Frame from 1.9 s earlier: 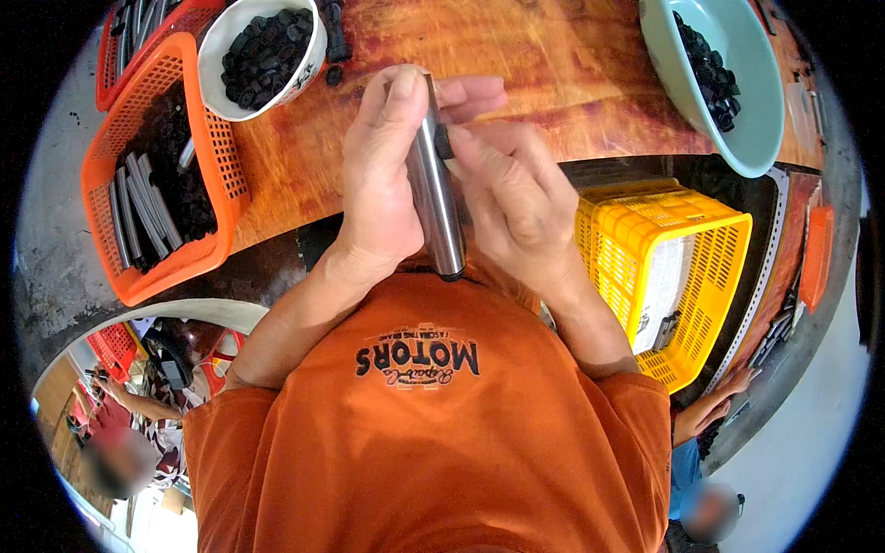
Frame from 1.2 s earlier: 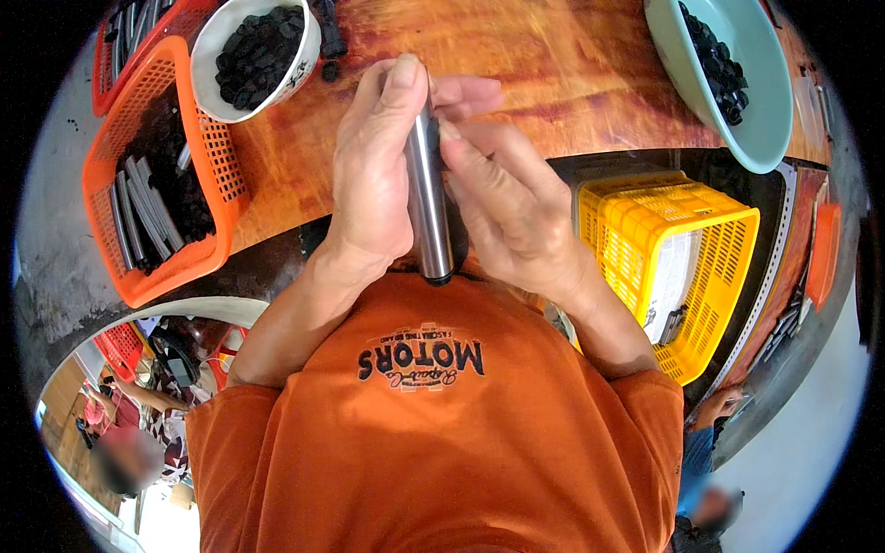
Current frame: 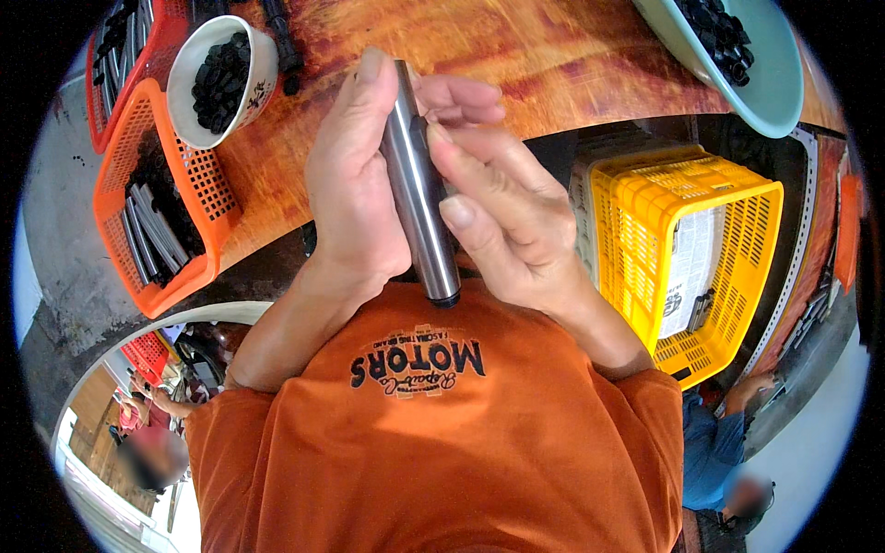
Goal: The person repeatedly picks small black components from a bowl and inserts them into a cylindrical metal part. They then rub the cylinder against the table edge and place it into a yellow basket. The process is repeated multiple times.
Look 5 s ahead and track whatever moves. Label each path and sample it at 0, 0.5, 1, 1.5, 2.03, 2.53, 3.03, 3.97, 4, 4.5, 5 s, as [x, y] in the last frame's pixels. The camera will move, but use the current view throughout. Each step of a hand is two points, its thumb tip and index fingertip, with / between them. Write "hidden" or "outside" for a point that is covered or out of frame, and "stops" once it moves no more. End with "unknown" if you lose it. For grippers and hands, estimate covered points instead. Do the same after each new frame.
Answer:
gray metal tube: [418, 182] [412, 166] [498, 160] [510, 135] [500, 147] [521, 145] [520, 147] [520, 158] [520, 158] [513, 148] [516, 78]
left hand: [360, 59]/[445, 83] [369, 62]/[409, 75] [506, 94]/[492, 87] [527, 84]/[488, 50] [538, 42]/outside [537, 48]/outside [533, 49]/outside [549, 58]/[552, 4] [549, 58]/[552, 3] [554, 54]/outside [513, 67]/[483, 29]
right hand: [443, 207]/[434, 142] [418, 222]/[435, 125] [514, 183]/[504, 138] [518, 162]/[514, 153] [496, 162]/[511, 179] [491, 165]/[503, 182] [488, 166]/[500, 183] [482, 180]/[500, 192] [482, 180]/[499, 192] [487, 158]/[497, 182] [522, 138]/[552, 97]

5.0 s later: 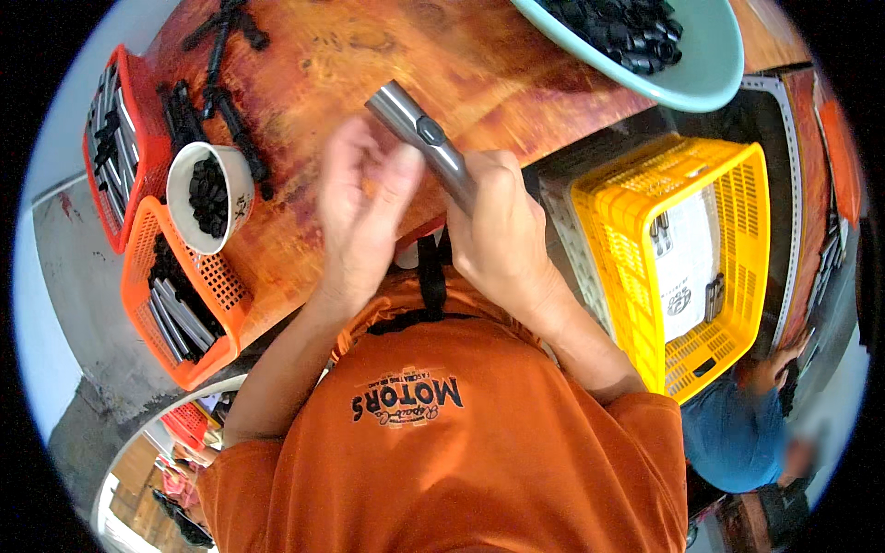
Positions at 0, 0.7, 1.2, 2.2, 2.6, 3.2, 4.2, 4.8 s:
gray metal tube: [436, 149] [392, 174] [337, 136] [294, 195] [317, 215] [309, 251] [306, 241] [267, 240]
small black oval button: [430, 131] [386, 159] [327, 105] [287, 175] [324, 218] [316, 267] hidden hidden
round black end cap: hidden hidden hidden hidden outside [257, 219] [346, 190] [334, 206]
left hand: [415, 152]/[391, 117] [353, 161]/[368, 167] [340, 124]/[361, 143] [275, 207]/[323, 201] [309, 250]/[331, 216] [321, 296]/[325, 257] [329, 253]/[292, 211] [155, 240]/[193, 180]
right hand: [457, 199]/[467, 159] [421, 216]/[419, 173] [401, 185]/[395, 113] outside outside [284, 230]/[251, 205] [330, 227]/[323, 186] [361, 216]/[363, 179]

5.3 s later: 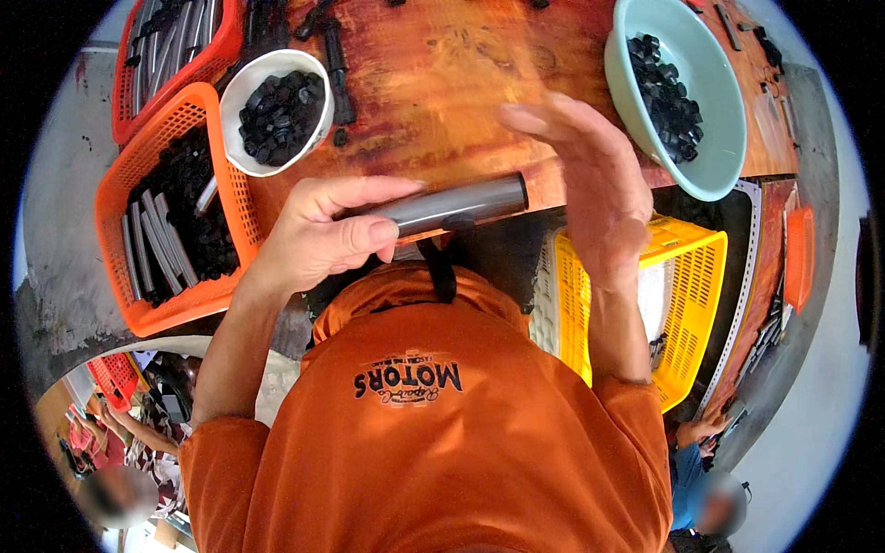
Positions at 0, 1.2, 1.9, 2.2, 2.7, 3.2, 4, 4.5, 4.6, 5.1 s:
gray metal tube: [436, 210] [470, 267] [480, 251] [476, 247] [406, 226] [455, 210] [417, 232] [445, 267] [452, 261] [471, 271]
small black oval button: hidden [488, 263] hidden hidden hidden hidden [453, 245] [464, 268] [470, 256] [488, 276]
round black end cap: [523, 191] hidden hidden hidden hidden hidden hidden [530, 271] [537, 257] [523, 225]
left hand: [386, 234]/[413, 193] [437, 284]/[480, 259] [451, 283]/[482, 222] [433, 278]/[466, 224] [251, 113]/[351, 84] [445, 236]/[449, 166] [340, 133]/[407, 160] [419, 282]/[439, 244] [415, 276]/[448, 243] [433, 303]/[463, 245]
right hand: [623, 229]/[534, 104] [580, 370]/[416, 102] [510, 312]/[455, 88] [521, 149]/[465, 114] [450, 194]/[451, 215] [482, 168]/[475, 201] [449, 250]/[443, 221] [552, 310]/[494, 150] [647, 339]/[515, 105] [631, 357]/[489, 107]

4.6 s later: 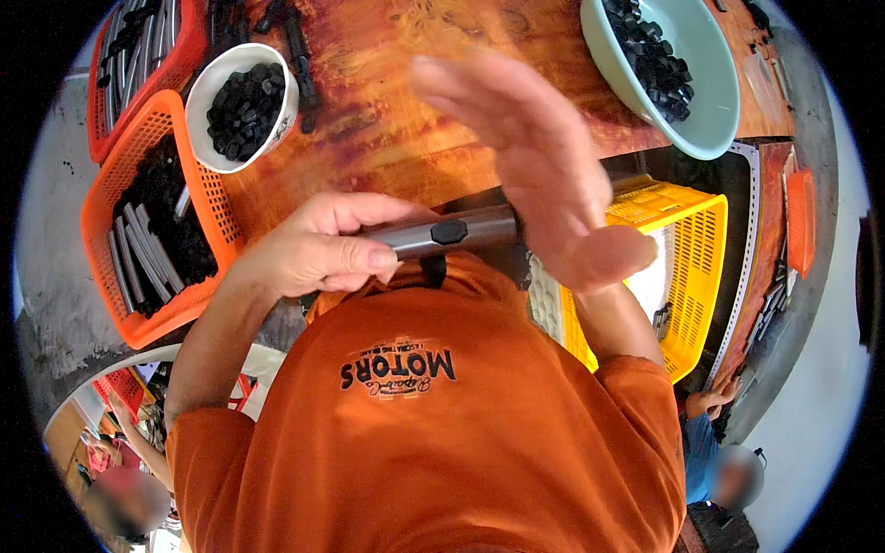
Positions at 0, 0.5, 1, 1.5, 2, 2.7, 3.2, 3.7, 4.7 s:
gray metal tube: [429, 238] [442, 246] [439, 234] [412, 198] [418, 184] [411, 234] [385, 219] [397, 168] [674, 257]
small black oval button: [448, 231] [462, 249] [450, 250] [422, 190] [418, 198] [396, 261] [402, 208] [407, 168] hidden
round black end cap: [516, 224] [499, 191] [485, 164] [472, 142] [451, 132] [423, 208] [412, 182] [419, 101] hidden
left hand: [387, 257]/[426, 219] [412, 285]/[439, 219] [394, 269]/[430, 214] [405, 223]/[416, 204] [412, 211]/[420, 200] [396, 269]/[413, 223] [406, 250]/[404, 209] [415, 213]/[378, 125] [392, 197]/[403, 168]
right hand: [649, 312]/[471, 56] [631, 334]/[441, 63] [502, 88]/[433, 67] [482, 145]/[444, 114] [464, 160]/[445, 97] [420, 262]/[454, 107] [397, 252]/[423, 98] [394, 214]/[435, 131] [670, 258]/[681, 255]

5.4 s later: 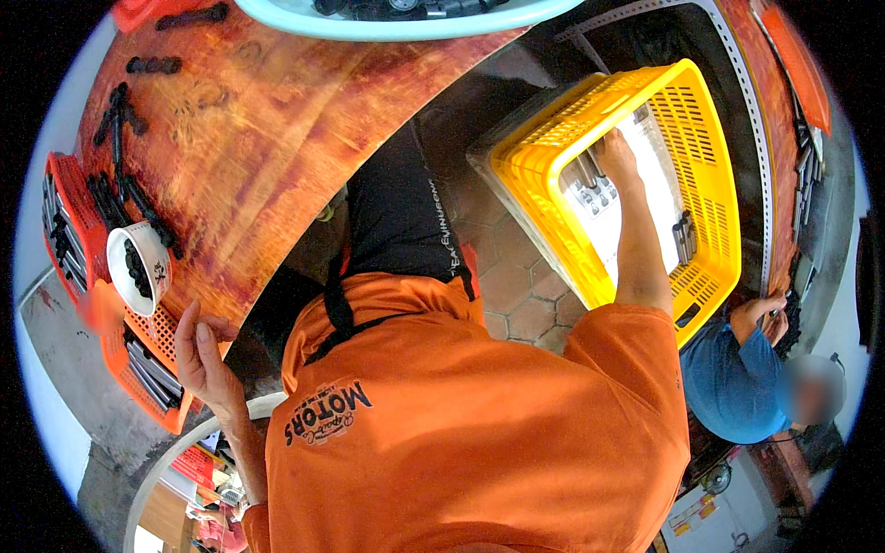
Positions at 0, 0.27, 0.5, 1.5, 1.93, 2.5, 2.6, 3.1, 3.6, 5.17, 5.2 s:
gray metal tube: hidden hidden hidden [151, 354] [147, 346] [138, 390] [137, 397] [143, 249] [143, 262] [138, 296] [137, 294]
black plastic insert rod: [192, 17] [192, 17] [192, 17] [192, 17] [192, 17] [207, 1] [215, 15] [226, 207] [191, 256] [222, 252] [226, 254]
left hand: [198, 326]/[192, 303] [204, 339]/[198, 315] [202, 360]/[194, 338] [168, 359]/[140, 353] [166, 357]/[133, 351] [135, 393]/[153, 384] [132, 403]/[149, 392] [142, 246]/[165, 237] [149, 256]/[150, 248] [99, 307]/[124, 278] [99, 306]/[122, 277]
right hand: [602, 144]/[605, 130] [603, 147]/[604, 136] [601, 141]/[599, 130] [691, 153]/[700, 150] [833, 162]/[821, 120] [230, 14]/outside [239, 29]/[248, 3] [262, 235]/[243, 201] [198, 271]/[207, 269] [233, 263]/[251, 277] [238, 264]/[255, 278]

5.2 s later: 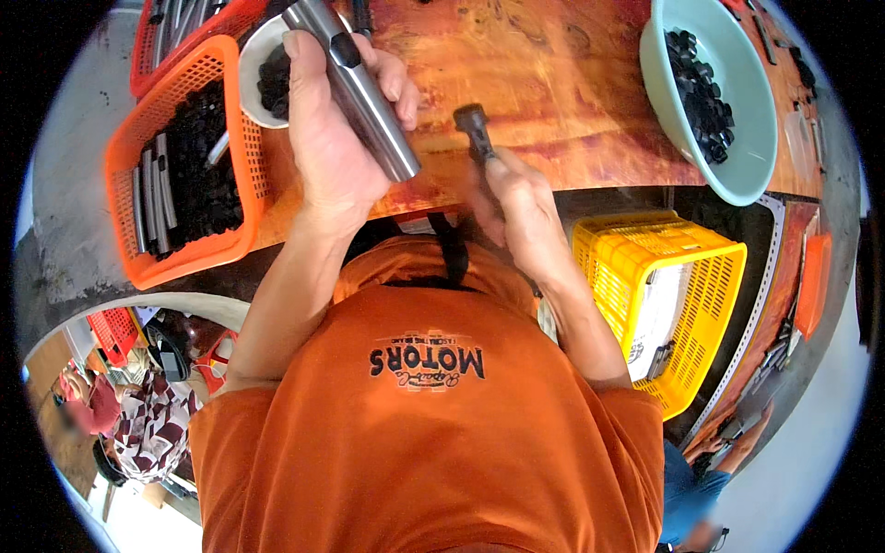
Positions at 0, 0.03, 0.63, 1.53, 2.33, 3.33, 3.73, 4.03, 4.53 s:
gray metal tube: [359, 90] [357, 87] [374, 109] [407, 97] [405, 116] [374, 90] [404, 99] [404, 105] [413, 105]
black plastic insert rod: [481, 149] [480, 155] [435, 197] [486, 194] [474, 199] [478, 175] [482, 174] [477, 179] [472, 181]
left hand: [282, 41]/[369, 55] [280, 41]/[366, 51] [291, 61]/[382, 78] [324, 40]/[410, 85] [303, 22]/[389, 72] [263, 31]/[349, 54] [288, 45]/[388, 58] [285, 56]/[398, 61] [297, 57]/[400, 70]
right hand: [491, 170]/[473, 191] [492, 174]/[474, 195] [443, 203]/[438, 230] [569, 191]/[561, 115] [433, 222]/[466, 177] [652, 187]/[596, 121] [618, 136]/[545, 72] [484, 183]/[452, 190] [447, 196]/[475, 180]

